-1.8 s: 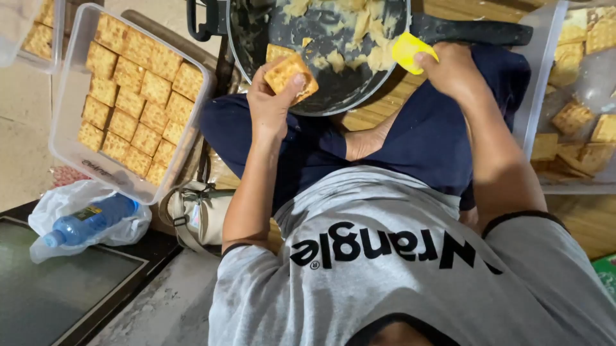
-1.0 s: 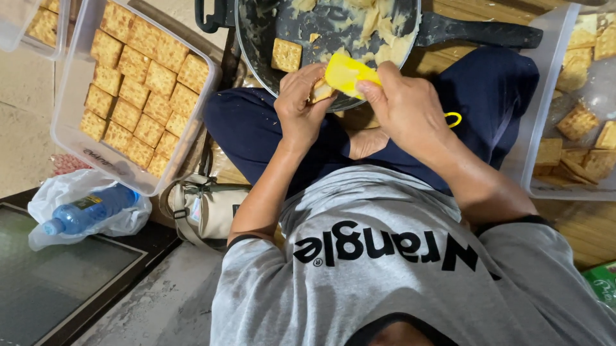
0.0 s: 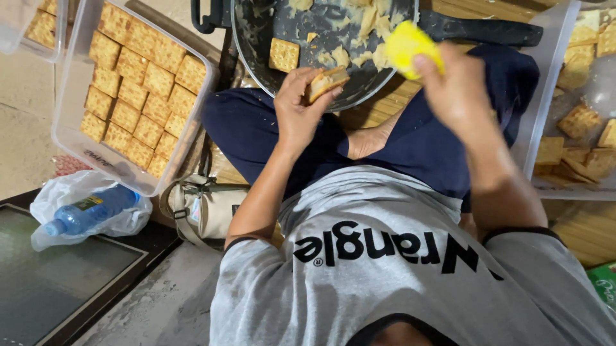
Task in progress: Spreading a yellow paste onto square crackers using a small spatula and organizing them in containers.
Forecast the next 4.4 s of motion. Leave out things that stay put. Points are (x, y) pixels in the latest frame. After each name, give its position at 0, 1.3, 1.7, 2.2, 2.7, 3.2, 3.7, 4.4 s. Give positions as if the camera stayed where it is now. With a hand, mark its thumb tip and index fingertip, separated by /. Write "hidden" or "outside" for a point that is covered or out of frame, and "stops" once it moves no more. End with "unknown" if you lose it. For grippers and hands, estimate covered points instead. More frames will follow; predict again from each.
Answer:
small yellow spatula: (416, 52) (444, 48) (380, 67) (390, 54) (424, 48) (371, 52) (359, 57) (313, 69)
paste-filled cracker sandwich: (328, 84) (319, 82) (324, 87) (337, 91) (294, 67) (313, 76) (132, 94) (98, 77)
left hand: (336, 94)/(325, 71) (333, 98)/(309, 62) (340, 92)/(324, 76) (351, 101)/(331, 87) (278, 71)/(294, 61) (325, 91)/(310, 62) (127, 88)/(145, 102) (82, 81)/(91, 87)
right hand: (421, 62)/(432, 65) (451, 55)/(462, 61) (388, 76)/(399, 81) (399, 64)/(410, 68) (435, 55)/(434, 72) (380, 64)/(391, 80) (368, 63)/(369, 67) (322, 77)/(326, 80)

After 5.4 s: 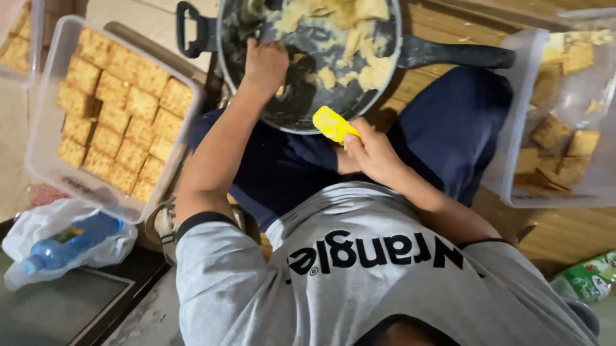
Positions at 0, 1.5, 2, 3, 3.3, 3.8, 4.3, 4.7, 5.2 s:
small yellow spatula: (337, 126) (364, 112) (403, 26) (362, 48) (341, 86) (366, 80) (316, 58) (291, 29) (354, 72)
square cracker: (280, 89) hidden (309, 94) (312, 84) (329, 91) (290, 79) (243, 94) (252, 99) (254, 98)
left hand: (275, 58)/(273, 55) outside (306, 103)/(298, 102) (293, 88)/(308, 81) (302, 95)/(314, 83) (260, 89)/(278, 78) (214, 111)/(225, 94) (219, 111)/(231, 98) (223, 111)/(228, 96)
right hand: (352, 142)/(350, 131) (382, 124)/(379, 115) (418, 25)/(423, 26) (370, 71)/(368, 66) (357, 94)/(352, 78) (393, 83)/(384, 76) (325, 41)/(327, 40) (308, 65)/(312, 64) (353, 70)/(357, 65)

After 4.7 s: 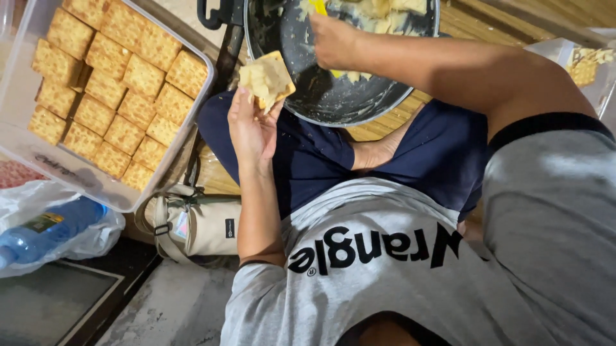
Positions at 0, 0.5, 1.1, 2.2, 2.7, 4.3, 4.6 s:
small yellow spatula: (319, 8) (378, 63) (355, 52) (342, 48) (359, 47) (335, 63) (335, 63)
square cracker: (269, 80) (270, 81) (273, 79) (306, 45) (294, 38) (329, 38) (386, 33)
left hand: (242, 90)/(256, 77) (245, 90)/(251, 74) (247, 91)/(258, 74) (286, 57)/(292, 33) (272, 54)/(267, 18) (309, 38)/(315, 16) (366, 37)/(383, 20)
right hand: (332, 51)/(336, 49) (379, 62)/(383, 58) (373, 58)/(377, 65) (374, 90)/(377, 66) (397, 86)/(396, 59) (502, 101)/(513, 85) (576, 136)/(572, 134)

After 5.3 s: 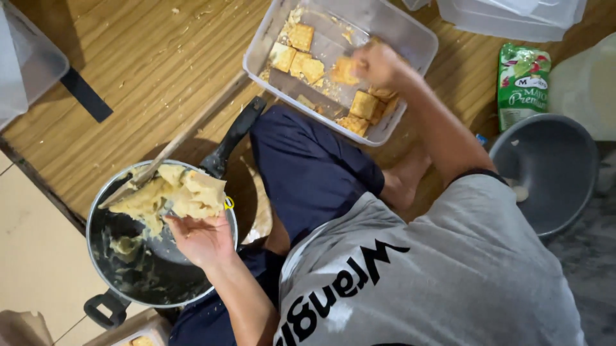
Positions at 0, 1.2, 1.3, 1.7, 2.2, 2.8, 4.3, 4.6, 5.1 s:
small yellow spatula: (228, 203) (228, 203) (228, 203) (228, 203) (228, 203) (228, 203) (218, 196) (225, 190) (212, 182)
square cracker: (199, 197) (203, 222) (206, 227) (197, 240) (180, 258) (178, 267) (163, 284) (159, 284) (156, 280)
square cracker: (346, 70) (206, 202) (203, 192) (204, 226) (193, 259) (194, 276) (171, 282) (170, 283) (161, 276)
left hand: (168, 216)/(172, 204) (174, 234)/(194, 228) (174, 245)/(190, 231) (164, 267)/(187, 236) (203, 263)/(175, 256) (209, 280)/(177, 267) (172, 281)/(163, 273) (174, 280)/(167, 277) (169, 272)/(153, 277)
right hand: (359, 69)/(360, 69) (223, 199)/(222, 190) (218, 188)/(218, 182) (211, 218)/(215, 211) (216, 256)/(187, 233) (209, 278)/(191, 255) (197, 227)/(178, 222) (211, 207)/(204, 205) (213, 221)/(174, 205)

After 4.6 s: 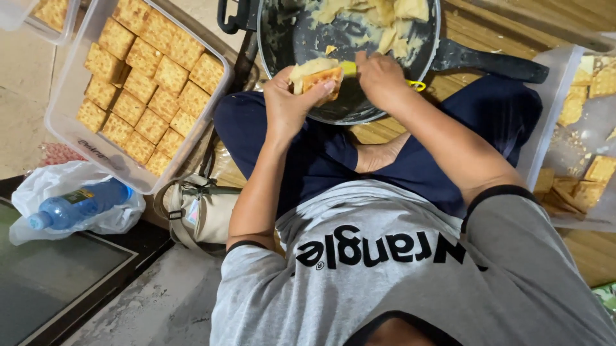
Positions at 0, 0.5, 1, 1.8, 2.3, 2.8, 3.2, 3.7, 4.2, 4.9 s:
small yellow spatula: (352, 69) (373, 53) (355, 67) (364, 66) (381, 56) (373, 69) (378, 70) (382, 70) (421, 65) (375, 82)
square cracker: (313, 70) (306, 63) (315, 73) (326, 80) (333, 73) (332, 80) (337, 78) (340, 81) (335, 73) (335, 89)
square cracker: (322, 83) (316, 67) (320, 83) (332, 86) (340, 78) (338, 86) (342, 85) (346, 87) (333, 78) (340, 95)
left hand: (328, 85)/(322, 74) (321, 73)/(308, 58) (327, 86)/(318, 58) (335, 86)/(323, 64) (348, 85)/(331, 64) (340, 92)/(331, 72) (348, 88)/(336, 67) (353, 88)/(339, 72) (339, 79)/(325, 63) (349, 99)/(343, 77)
right hand: (370, 72)/(370, 63) (390, 88)/(395, 34) (367, 83)/(378, 78) (377, 82)/(391, 80) (388, 76)/(399, 77) (381, 84)/(394, 82) (387, 84)/(400, 84) (392, 86)/(405, 86) (431, 71)/(441, 76) (386, 93)/(404, 93)

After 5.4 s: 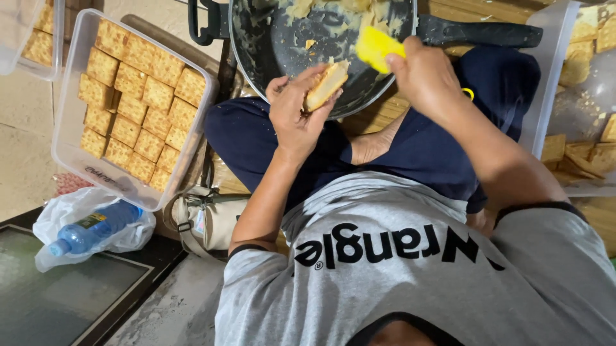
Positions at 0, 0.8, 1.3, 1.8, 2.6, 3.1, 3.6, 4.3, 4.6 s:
small yellow spatula: (381, 50) (360, 59) (351, 63) (389, 39) (346, 74) (406, 45) (415, 53) (377, 52) (417, 39)
square cracker: (323, 84) (312, 74) (310, 79) (317, 79) (312, 86) (316, 70) (320, 74) (327, 81) (312, 64)
square cracker: (330, 90) (318, 80) (316, 84) (323, 86) (317, 90) (322, 77) (325, 83) (333, 87) (316, 78)
left hand: (339, 92)/(322, 79) (333, 84)/(314, 65) (331, 82)/(314, 67) (332, 88)/(312, 72) (327, 92)/(316, 74) (328, 83)/(307, 68) (330, 88)/(316, 68) (342, 90)/(324, 77) (326, 83)/(307, 65)
right hand: (396, 59)/(411, 59) (369, 69)/(389, 73) (360, 74)/(380, 76) (400, 48)/(416, 50) (362, 84)/(381, 82) (414, 53)/(427, 58) (426, 64)/(440, 67) (393, 61)/(410, 58) (426, 49)/(439, 57)

